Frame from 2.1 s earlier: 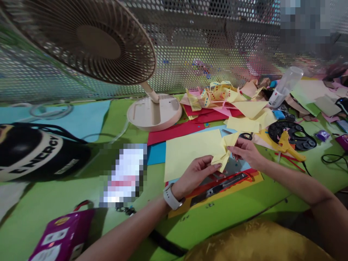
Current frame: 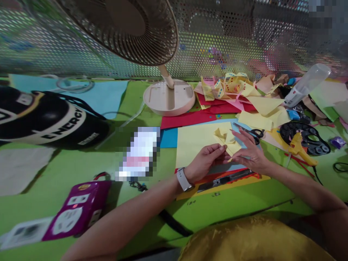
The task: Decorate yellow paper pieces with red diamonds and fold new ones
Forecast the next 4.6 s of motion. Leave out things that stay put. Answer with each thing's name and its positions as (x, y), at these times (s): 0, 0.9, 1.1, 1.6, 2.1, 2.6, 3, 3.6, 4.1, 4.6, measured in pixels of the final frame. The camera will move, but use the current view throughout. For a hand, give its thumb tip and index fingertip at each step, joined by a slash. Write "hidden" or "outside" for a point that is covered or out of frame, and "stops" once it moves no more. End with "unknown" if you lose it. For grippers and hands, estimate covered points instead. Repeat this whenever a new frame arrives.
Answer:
folded yellow paper strip: (227, 143) (224, 142) (224, 142) (224, 143) (224, 144) (221, 143) (223, 142) (224, 142) (219, 148) (223, 144)
left hand: (228, 148)/(226, 153) (230, 154)/(232, 152) (231, 154)/(232, 154) (231, 154)/(232, 155) (231, 155)/(232, 156) (226, 149)/(227, 150) (227, 151)/(227, 151) (228, 152)/(228, 152) (231, 154)/(231, 154) (232, 153)/(230, 158)
right hand: (233, 160)/(230, 161) (232, 155)/(236, 158) (232, 155)/(235, 158) (232, 155)/(234, 158) (232, 156)/(235, 159) (237, 148)/(241, 141) (231, 152)/(235, 157) (235, 150)/(234, 160) (231, 157)/(233, 162) (234, 152)/(240, 160)

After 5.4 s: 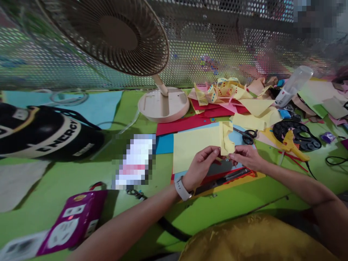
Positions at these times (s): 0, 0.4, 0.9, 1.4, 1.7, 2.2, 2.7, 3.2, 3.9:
folded yellow paper strip: (226, 140) (225, 139) (230, 148) (229, 151) (226, 149) (223, 148) (221, 158) (230, 174) (224, 153)
left hand: (222, 149)/(223, 152) (224, 154)/(218, 137) (219, 150)/(222, 150) (224, 156)/(224, 143) (219, 150)/(219, 142) (215, 147)/(220, 138) (220, 148)/(224, 148) (229, 169)/(227, 165) (220, 151)/(212, 149)
right hand: (228, 156)/(232, 162) (231, 152)/(235, 159) (245, 130)/(239, 140) (234, 141)/(238, 146) (240, 135)/(235, 148) (238, 143)/(233, 143) (236, 147)/(227, 151) (231, 155)/(217, 160) (295, 155)/(296, 144)

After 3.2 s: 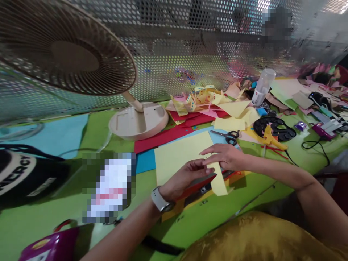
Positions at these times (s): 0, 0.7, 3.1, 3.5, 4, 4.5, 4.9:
folded yellow paper strip: (216, 176) (208, 157) (208, 152) (208, 153) (213, 154) (219, 152) (220, 149)
yellow hot glue gun: (268, 138) (269, 139) (223, 127) (222, 129) (222, 130) (226, 123) (228, 122)
left hand: (213, 171)/(212, 167) (203, 156)/(196, 155) (188, 149)/(189, 137) (207, 163)/(201, 150) (206, 159)/(201, 158) (219, 173)/(220, 163) (232, 165)/(230, 165)
right hand: (216, 158)/(202, 165) (277, 146)/(276, 136) (218, 141)/(223, 134) (216, 142)/(221, 137) (216, 142)/(221, 138) (218, 136)/(222, 130) (221, 135)/(224, 130)

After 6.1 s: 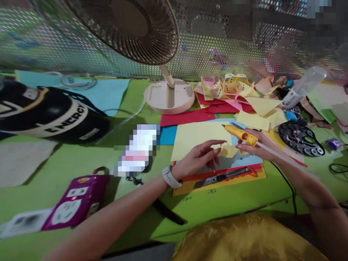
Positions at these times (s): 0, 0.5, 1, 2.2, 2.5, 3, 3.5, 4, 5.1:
yellow hot glue gun: (241, 135) (236, 136) (240, 146) (237, 155) (237, 155) (237, 156) (237, 156) (237, 156) (241, 159)
left hand: (221, 149)/(224, 144) (220, 151)/(218, 153) (215, 147)/(214, 150) stops
right hand: (237, 146)/(240, 144) (234, 147)/(238, 145) (237, 156)/(241, 156) (235, 168)/(245, 166) stops

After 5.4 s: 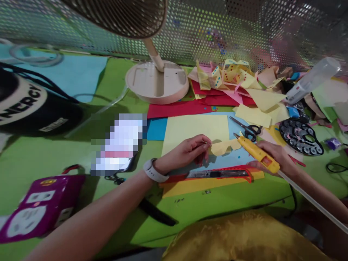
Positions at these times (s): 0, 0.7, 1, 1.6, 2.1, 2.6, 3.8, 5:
yellow hot glue gun: (258, 154) (299, 144) stops
right hand: (251, 164)/(255, 157) (295, 148)/(299, 140) (283, 125)/(282, 128) (234, 116)/(234, 118) (259, 136)/(259, 137) (235, 181)/(233, 171) (260, 134)/(254, 133) (278, 138)/(278, 134)

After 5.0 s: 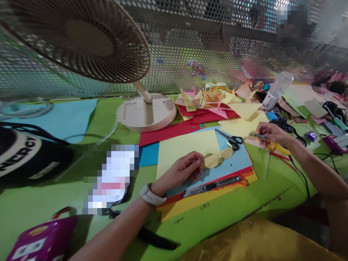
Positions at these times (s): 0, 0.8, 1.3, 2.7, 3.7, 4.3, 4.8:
metal tweezers: (261, 136) (249, 135) (249, 126) (189, 124) (190, 126) (192, 123) (228, 121)
right hand: (259, 139)/(260, 136) (248, 130)/(250, 133) (243, 121)/(247, 128) (181, 128)/(179, 126) (184, 130)/(180, 128) (183, 126)/(181, 118) (216, 123)/(217, 112)

